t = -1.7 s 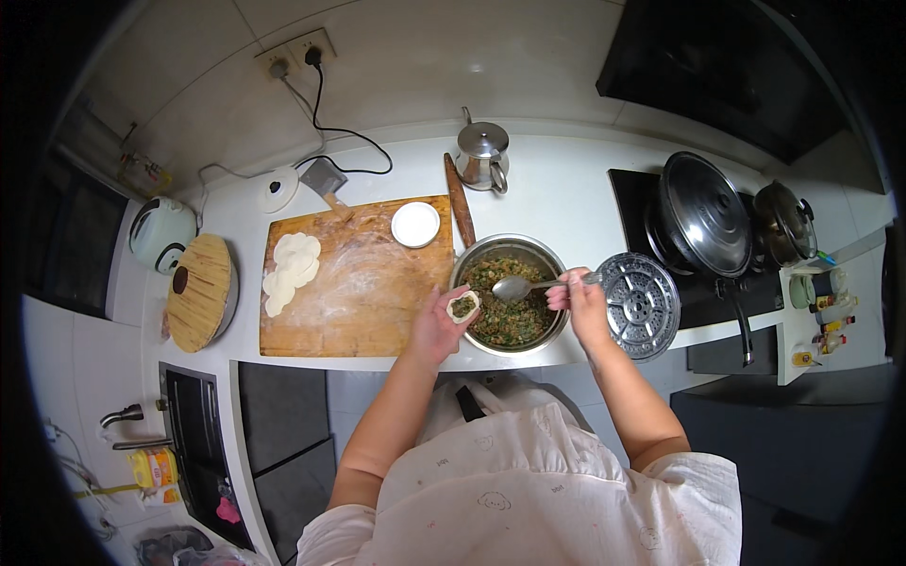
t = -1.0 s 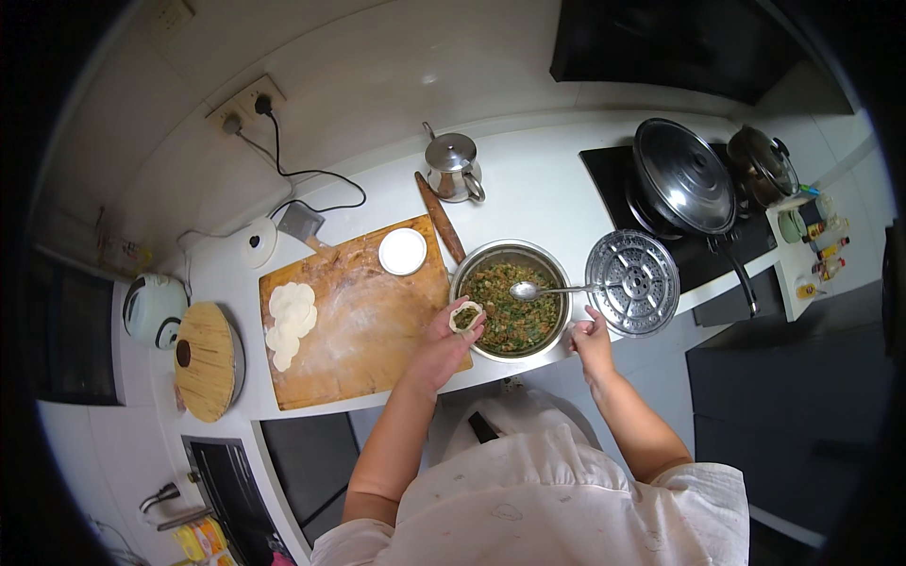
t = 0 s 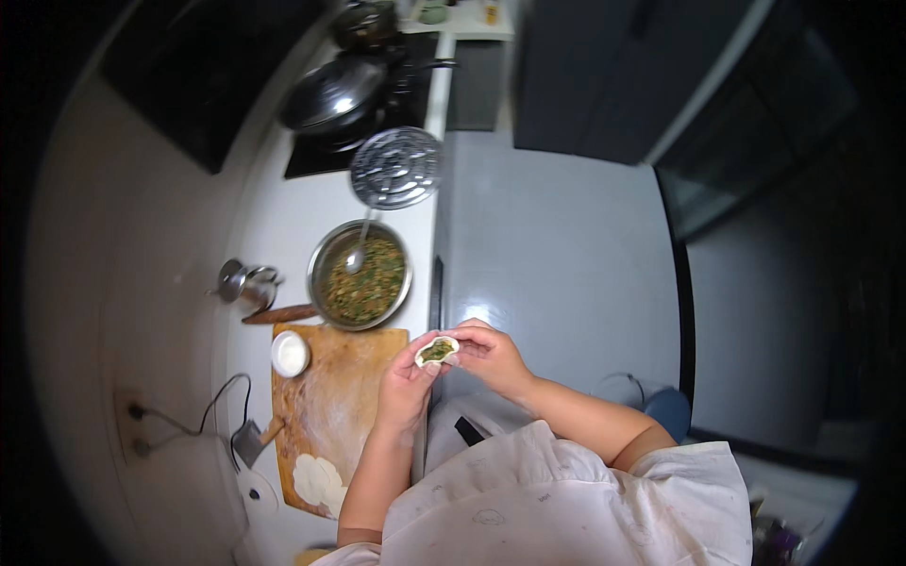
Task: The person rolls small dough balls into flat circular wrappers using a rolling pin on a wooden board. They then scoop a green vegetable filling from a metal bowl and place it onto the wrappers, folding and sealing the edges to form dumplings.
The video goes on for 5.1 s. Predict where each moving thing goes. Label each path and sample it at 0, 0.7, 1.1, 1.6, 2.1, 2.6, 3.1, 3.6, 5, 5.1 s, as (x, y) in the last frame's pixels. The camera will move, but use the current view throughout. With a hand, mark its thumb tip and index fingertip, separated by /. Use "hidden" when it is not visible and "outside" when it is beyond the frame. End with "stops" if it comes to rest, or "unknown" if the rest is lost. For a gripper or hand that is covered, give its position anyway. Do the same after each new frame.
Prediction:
dumpling wrapper with filling: (436, 351) (480, 344) (449, 346) (442, 373) (392, 415) (339, 436) (320, 415) (302, 386) (346, 448) (344, 448)
left hand: (434, 362)/(432, 332) (473, 349)/(478, 323) (441, 350)/(446, 326) (442, 377)/(446, 346) (387, 421)/(380, 382) (346, 439)/(333, 407) (318, 426)/(307, 401) (307, 391)/(297, 375) (357, 444)/(329, 442) (355, 445)/(326, 441)
right hand: (450, 357)/(442, 336) (489, 352)/(489, 331) (462, 351)/(463, 333) (461, 381)/(458, 374) (400, 422)/(396, 409) (354, 432)/(342, 433) (331, 406)/(308, 396) (298, 370)/(286, 367) (347, 443)/(332, 445) (344, 443)/(329, 444)

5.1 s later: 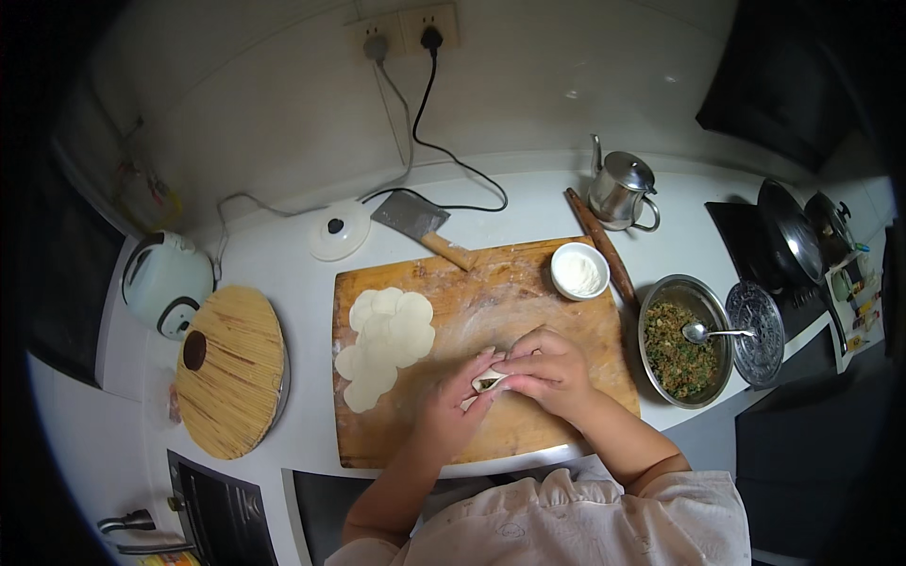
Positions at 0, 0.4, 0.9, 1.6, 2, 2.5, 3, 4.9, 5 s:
dumpling wrapper with filling: (488, 382) (500, 357) (496, 345) (498, 352) (503, 351) (511, 351) (511, 352) (503, 344) (501, 344)
left hand: (487, 392)/(484, 349) (512, 366)/(504, 325) (500, 355)/(499, 325) (501, 365)/(492, 320) (516, 363)/(514, 332) (516, 362)/(520, 337) (516, 358)/(522, 339) (504, 349)/(509, 333) (503, 349)/(507, 332)
right hand: (503, 386)/(501, 367) (516, 358)/(517, 348) (511, 353)/(510, 337) (511, 361)/(513, 347) (518, 357)/(521, 345) (519, 352)/(518, 337) (516, 348)/(511, 339) (515, 340)/(519, 342) (515, 340)/(520, 342)

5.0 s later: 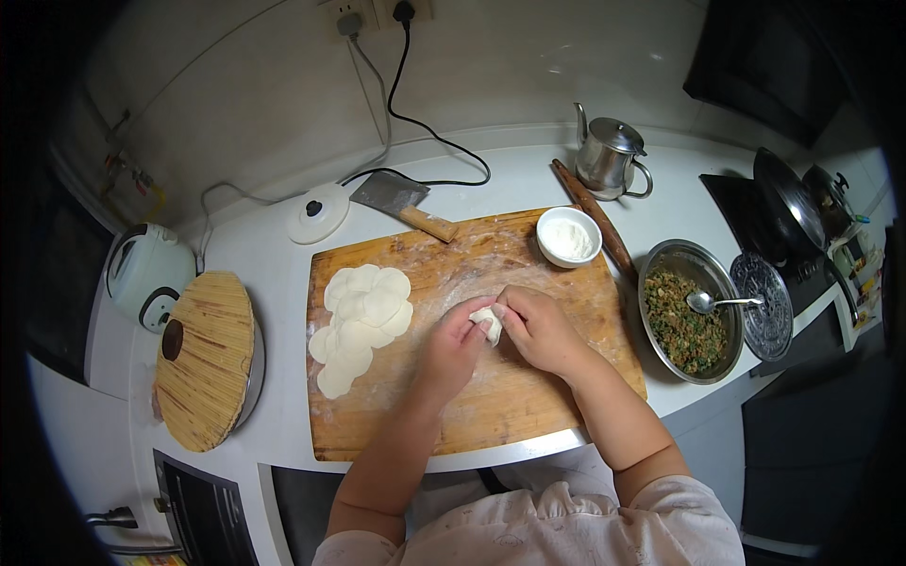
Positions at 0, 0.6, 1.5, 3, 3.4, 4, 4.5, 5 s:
dumpling wrapper with filling: (487, 323) (474, 315) (476, 308) (449, 264) stops
round dumpling wrapper: hidden hidden hidden hidden (392, 282) (558, 301) (586, 288) (582, 291)
metal bowl of vegetable filling: (689, 311) (689, 311) (689, 311) (689, 311) (689, 311) (689, 311) (672, 317) (667, 321)
left hand: (487, 324)/(491, 306) (478, 317)/(481, 294) (450, 299)/(470, 278) (311, 322)/(305, 302) (342, 308)/(344, 287) (550, 298)/(559, 284) (581, 280)/(587, 270) (578, 284)/(582, 272)
right hand: (499, 311)/(504, 315) (498, 317)/(502, 318) (484, 316)/(482, 286) (383, 291)/(380, 287) (392, 275)/(392, 269) (745, 316)/(754, 312) (722, 352)/(711, 357) (718, 336)/(714, 326)

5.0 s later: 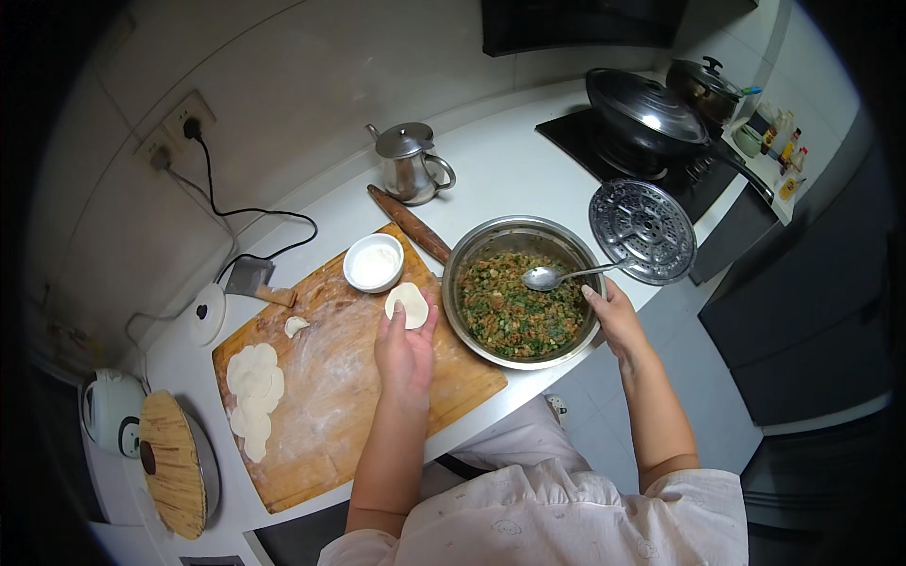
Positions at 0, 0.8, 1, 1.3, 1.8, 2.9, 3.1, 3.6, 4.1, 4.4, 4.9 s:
metal spoon: (571, 275) (553, 294) (534, 325) (522, 340) (551, 304) (540, 303) (528, 308) (534, 302) (543, 289) (518, 324) (513, 334)
round dumpling wrapper: (406, 306) (422, 310) (431, 313) (433, 315) (436, 315) (431, 318) (428, 321) (429, 324) (472, 313) (489, 305) (478, 302)
left hand: (396, 302)/(404, 287) (411, 304)/(421, 291) (420, 307)/(430, 294) (423, 308)/(433, 294) (420, 307)/(434, 289) (415, 312)/(427, 293) (413, 315)/(423, 297) (411, 317)/(423, 299) (447, 306)/(463, 289) (451, 292)/(483, 274) (430, 288)/(474, 277)
right hand: (586, 286)/(583, 275) (578, 291)/(566, 294) (543, 330)/(543, 330) (528, 346)/(528, 346) (586, 283)/(567, 298) (570, 280)/(553, 296) (548, 293)/(536, 308) (564, 277)/(547, 293) (582, 283)/(558, 292) (534, 362)/(528, 350) (535, 383)/(525, 365)

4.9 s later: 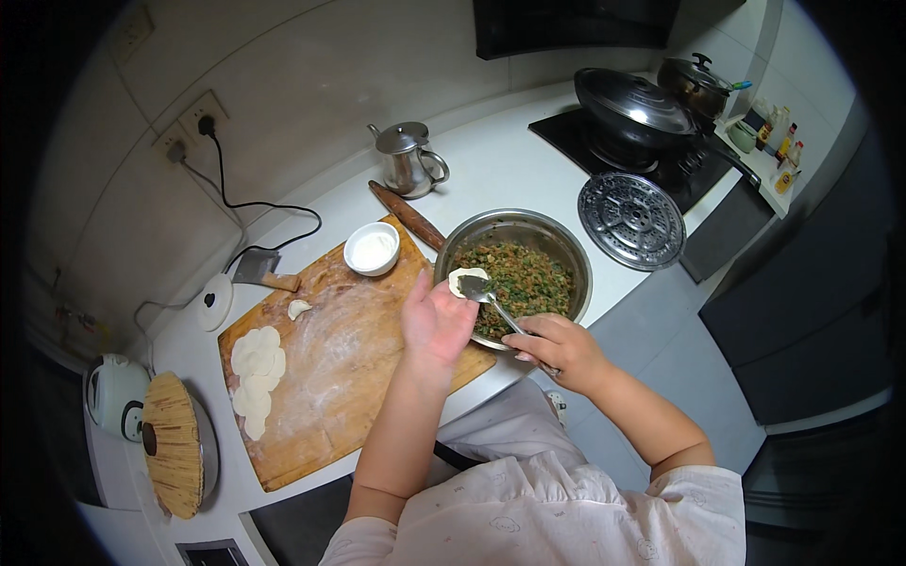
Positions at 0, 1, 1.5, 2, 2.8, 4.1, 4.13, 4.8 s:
metal spoon: (500, 311) (503, 282) (510, 289) (523, 283) (489, 312) (538, 278) stops
round dumpling wrapper: (469, 283) (437, 288) (421, 291) (427, 291) (464, 283) (459, 294) (460, 294) (418, 288)
right hand: (521, 357)/(510, 339) (522, 264)/(510, 279) (531, 271)/(519, 285) (552, 259)/(535, 274) (512, 355)/(494, 335) (576, 266)/(561, 272) (582, 260)/(566, 267) (565, 269)/(554, 278)

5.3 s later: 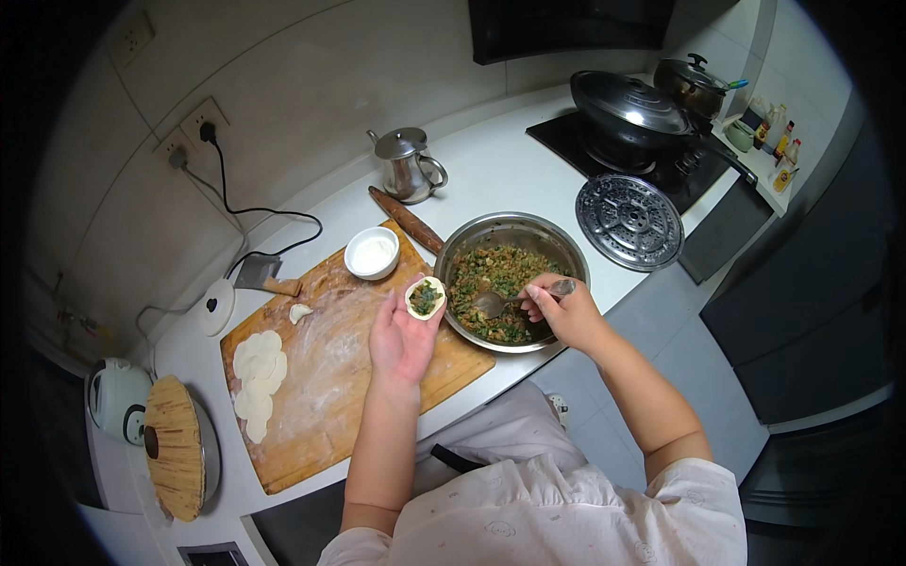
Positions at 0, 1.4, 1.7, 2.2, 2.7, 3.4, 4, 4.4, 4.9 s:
metal spoon: (512, 299) (523, 285) (527, 292) (524, 290) (533, 290) (526, 306) stops
round dumpling wrapper: hidden (463, 297) (465, 301) (468, 305) (440, 300) (371, 353) (311, 335) stops
right hand: (531, 289)/(524, 298) (557, 299)/(545, 295) (566, 276)/(550, 284) (565, 265)/(548, 279) (558, 284)/(552, 282) (419, 371)/(414, 345) (321, 338)/(313, 323) (324, 335)/(317, 330) (323, 333)/(319, 321)

